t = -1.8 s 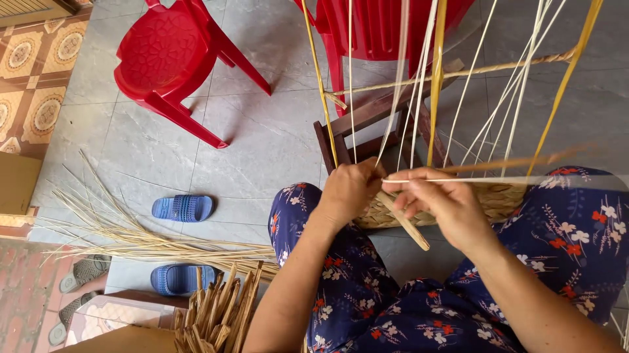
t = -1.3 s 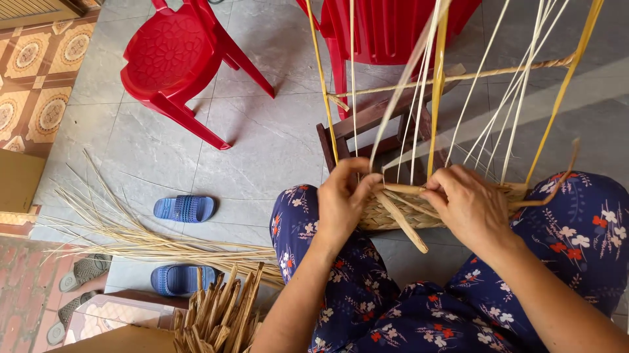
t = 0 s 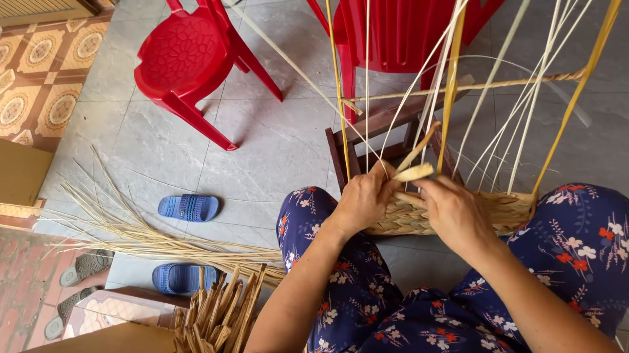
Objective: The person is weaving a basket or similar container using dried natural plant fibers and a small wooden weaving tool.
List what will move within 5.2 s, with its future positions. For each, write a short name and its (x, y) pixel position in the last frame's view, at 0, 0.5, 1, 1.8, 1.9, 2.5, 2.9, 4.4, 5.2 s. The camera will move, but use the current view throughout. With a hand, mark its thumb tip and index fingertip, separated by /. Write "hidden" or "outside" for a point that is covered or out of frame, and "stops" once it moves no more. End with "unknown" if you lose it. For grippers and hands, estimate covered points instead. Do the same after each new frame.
partly woven basket with upright ribs: (432, 213) (440, 214) (434, 212) (429, 212) (434, 212) (448, 208) (450, 211) (440, 207) (439, 206)
thin tan fiber strand: hidden hidden hidden hidden hidden hidden hidden (554, 224) (545, 244)
left hand: (398, 181)/(390, 176) (403, 185)/(399, 182) (405, 173)/(407, 174) (363, 135)/(354, 130) (406, 191)/(396, 172) (410, 175)/(404, 170) (422, 190)/(421, 183) (426, 179)/(412, 164) (430, 178)/(413, 183)
right hand: (421, 192)/(421, 186) (435, 186)/(426, 188) (425, 202)/(438, 194) (438, 204)/(453, 205) (443, 204)/(453, 201) (433, 232)/(435, 221) (473, 177)/(468, 170) (444, 211)/(463, 199) (438, 173)/(439, 165)

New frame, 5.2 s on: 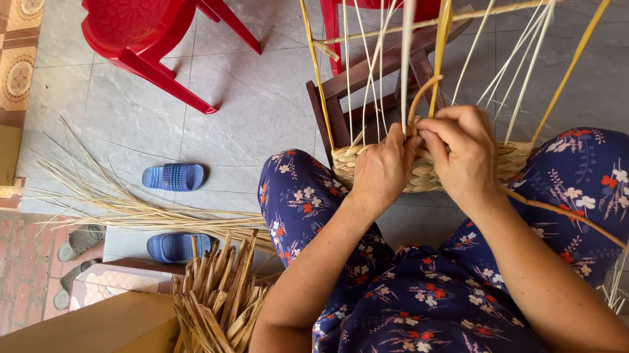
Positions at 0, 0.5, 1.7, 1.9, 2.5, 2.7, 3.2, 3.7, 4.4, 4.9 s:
partly woven basket with upright ribs: (428, 170) (430, 174) (421, 174) (423, 173) (421, 176) (421, 175) (427, 171) (443, 169) (436, 171) (428, 174)
long flat golden fiber strand: hidden hidden hidden hidden (223, 226) (282, 197) (342, 209) (550, 118) (571, 193) (556, 184)
thin tan fiber strand: (541, 205) (447, 209) (495, 221) stops
thin dark-tipped fiber offcut: hidden hidden hidden hidden hidden hidden hidden (363, 190) (329, 198) (323, 202)
left hand: (418, 138)/(400, 145) (428, 140)/(428, 144) (246, 232)/(234, 225) (285, 278)/(275, 272) (228, 237)/(241, 240) (277, 208)/(285, 208) (395, 166)/(395, 158) (357, 142)/(354, 136) (427, 140)/(423, 140) (418, 138)/(422, 137)
right hand: (426, 132)/(427, 123) (441, 144)/(451, 119) (445, 150)/(450, 145) (447, 151)/(452, 147) (447, 154)/(452, 149) (449, 153)/(454, 146) (416, 165)/(411, 150) (580, 111)/(577, 108) (447, 151)/(449, 141) (435, 143)/(438, 138)

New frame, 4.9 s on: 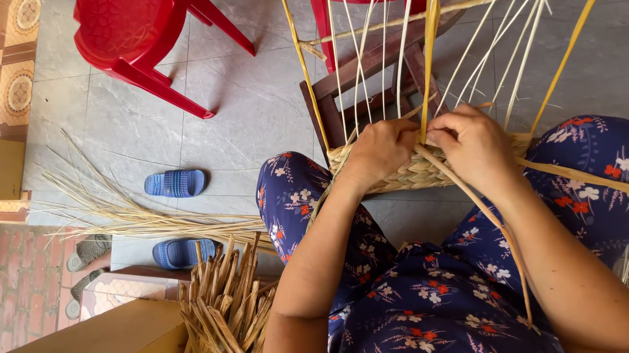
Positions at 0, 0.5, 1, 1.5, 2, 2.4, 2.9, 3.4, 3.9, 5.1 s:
long flat golden fiber strand: (555, 171) (561, 175) (553, 173) (544, 167) (526, 154) (482, 195) (504, 205) (481, 168) (482, 163) (547, 97)
thin tan fiber strand: (491, 216) (491, 216) (491, 216) (488, 196) (469, 168) (552, 96) (529, 148) (546, 135) (544, 127) (547, 194)
thin dark-tipped fiber offcut: (320, 201) (320, 201) (180, 209) (221, 228) stops
left hand: (412, 132)/(416, 129) (382, 163)/(358, 122) (208, 216)/(202, 214) (413, 153)/(433, 130) (420, 150)/(429, 134) (435, 133)/(432, 129) (450, 128)/(450, 131) (449, 131)/(443, 139) (448, 131)/(445, 138) (444, 133)/(433, 130)
right hand: (429, 135)/(432, 130) (429, 143)/(433, 133) (430, 142)/(429, 133) (444, 181)/(447, 170) (465, 142)/(459, 126) (503, 122)/(490, 123) (484, 142)/(495, 139) (463, 176)/(476, 167) (478, 169)/(491, 170) (466, 137)/(461, 124)

